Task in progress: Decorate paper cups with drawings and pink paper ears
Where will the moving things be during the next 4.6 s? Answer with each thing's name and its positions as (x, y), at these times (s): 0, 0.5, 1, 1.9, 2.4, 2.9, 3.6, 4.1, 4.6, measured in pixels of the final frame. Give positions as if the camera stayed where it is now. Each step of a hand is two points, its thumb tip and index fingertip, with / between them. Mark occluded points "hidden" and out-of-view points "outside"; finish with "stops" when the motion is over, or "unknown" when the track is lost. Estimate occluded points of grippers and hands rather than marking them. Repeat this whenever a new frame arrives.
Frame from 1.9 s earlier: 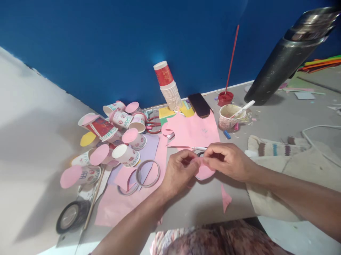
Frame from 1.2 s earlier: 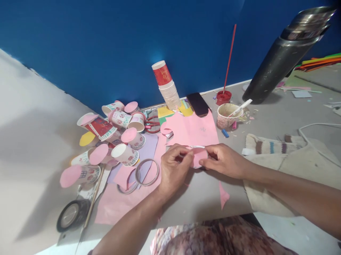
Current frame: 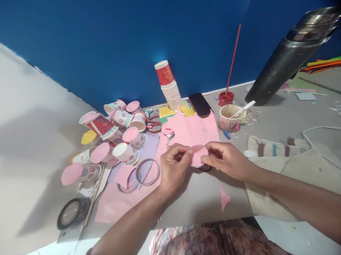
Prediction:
pink paper circles: (198, 156) (207, 172) (177, 140) (179, 127) (180, 136) (167, 133) (170, 134) (171, 134) (163, 143)
black-handled scissors: (205, 167) (205, 167) (198, 160) (210, 121) (196, 124) (197, 135) (194, 143) (195, 143) (195, 150)
left hand: (191, 152)/(192, 157) (201, 164)/(198, 172) (174, 142)/(171, 149) (175, 129)/(174, 139) (185, 137)/(184, 132) (173, 124)/(174, 127) (176, 125)/(177, 126) (177, 126)/(178, 127) (169, 135)/(169, 138)
right hand: (199, 158)/(205, 161) (203, 162)/(210, 167) (204, 163)/(203, 161) (196, 139)/(202, 132) (189, 138)/(197, 132) (196, 143)/(199, 153) (187, 155)/(201, 159) (188, 155)/(202, 158) (189, 159)/(204, 159)

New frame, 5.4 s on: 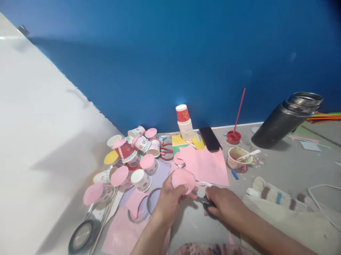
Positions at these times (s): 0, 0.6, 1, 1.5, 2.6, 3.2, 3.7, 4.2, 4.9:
pink paper circles: (183, 181) (206, 184) (204, 183) (206, 184) (208, 196) (205, 191) (199, 183) (191, 174) (209, 222)
left hand: (192, 185)/(190, 177) (201, 181)/(197, 182) (202, 183)/(196, 179) (202, 184)/(203, 187) (205, 187)/(201, 192) (205, 182)/(200, 187) (198, 174)/(194, 180) (189, 170)/(184, 173) (212, 213)/(208, 215)
right hand: (213, 209)/(209, 204) (211, 176)/(211, 181) (211, 177)/(213, 185) (211, 179)/(214, 187) (208, 185)/(210, 192) (208, 183)/(210, 190) (208, 181)/(209, 186) (240, 178)/(243, 186) (226, 178)/(230, 181)

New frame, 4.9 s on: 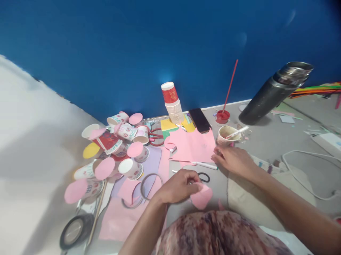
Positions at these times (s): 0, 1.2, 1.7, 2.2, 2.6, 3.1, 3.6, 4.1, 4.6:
pink paper circles: (201, 196) (201, 191) (193, 167) (185, 161) (186, 164) (188, 165) (185, 166) (186, 168) (184, 165)
white glue tube: (173, 149) hidden (176, 126) (203, 148) (195, 157) (196, 158) stops
left hand: (204, 189)/(200, 191) (199, 186)/(197, 185) (190, 163)/(186, 165) (184, 157)/(177, 159) (188, 161)/(184, 155) (193, 165)/(193, 159) (193, 162)/(191, 160) (194, 163)/(194, 163) (190, 160)/(190, 156)
right hand: (215, 156)/(218, 158) (171, 152)/(169, 147) (177, 129)/(180, 127) (205, 148)/(203, 145) (194, 159)/(191, 156) stops

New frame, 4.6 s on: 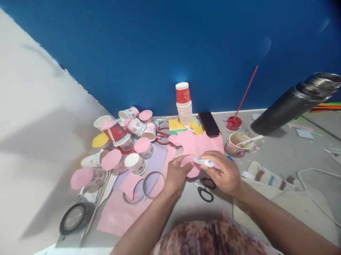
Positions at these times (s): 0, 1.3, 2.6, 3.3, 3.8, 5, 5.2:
white glue tube: (204, 162) (210, 154) (201, 161) (213, 150) (206, 156) (211, 160) (215, 157)
left hand: (197, 163)/(197, 159) (197, 163)/(195, 158) (191, 166)/(192, 155) (194, 168)/(195, 157) (195, 171)/(199, 160) (193, 161)/(186, 154) (191, 158)/(186, 157)
right hand: (202, 163)/(201, 160) (209, 154)/(206, 152) (203, 160)/(196, 157) (211, 151)/(209, 149) (204, 157)/(201, 155) (199, 158)/(201, 163) (202, 157)/(205, 163)

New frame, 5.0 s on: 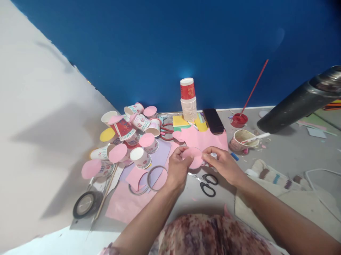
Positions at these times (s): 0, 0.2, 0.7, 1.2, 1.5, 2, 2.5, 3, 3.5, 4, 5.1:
pink paper circles: (193, 158) (197, 157) (200, 155) (200, 158) (200, 161) (200, 164) (199, 162) (199, 162) (197, 162) (198, 164) (200, 169)
left hand: (196, 157)/(189, 150) (195, 153)/(189, 153) (194, 155)/(194, 156) (196, 155)/(197, 158) (196, 156)/(194, 157) (199, 158)/(194, 151) (196, 157)/(197, 159) (195, 157)/(199, 156) (194, 157)/(197, 162) (197, 158)/(196, 166) (203, 161)/(199, 168)
right hand: (202, 153)/(204, 158) (205, 152)/(208, 159) (208, 153)/(208, 157) (207, 154)/(207, 158) (206, 156)/(206, 160) (204, 158)/(204, 160) (203, 158)/(204, 160) (202, 159)/(205, 165) (202, 159)/(208, 167) (204, 161)/(210, 168) (204, 160)/(205, 168)

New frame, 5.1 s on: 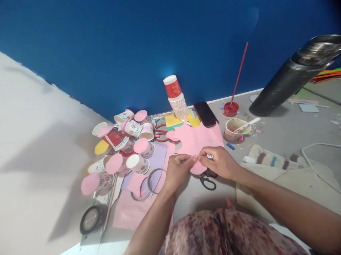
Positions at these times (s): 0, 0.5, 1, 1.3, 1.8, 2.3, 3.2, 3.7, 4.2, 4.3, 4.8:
pink paper circles: (197, 166) (197, 165) (196, 163) (198, 164) (197, 162) (189, 157) (191, 160) (191, 160) (192, 157) stops
white glue tube: (209, 157) (209, 156) (210, 155) (210, 155) (208, 158) (213, 143) (203, 148) (196, 157) (197, 156) stops
left hand: (198, 158)/(196, 165) (197, 159)/(196, 165) (192, 153)/(189, 167) (197, 158)/(196, 163) (195, 157)/(197, 163) (194, 152)/(194, 154) (192, 160)/(194, 151) (181, 144)/(195, 149) (186, 147)/(196, 149) (186, 148)/(195, 148) (191, 150)/(197, 158)
right hand: (200, 156)/(202, 163) (199, 157)/(201, 164) (199, 156)/(203, 163) (198, 156)/(201, 161) (198, 157)/(206, 165) (207, 137)/(205, 133) (203, 147)/(202, 146) (195, 161)/(191, 156) (196, 159)/(192, 154) (196, 158)/(192, 153) (197, 157)/(194, 151)

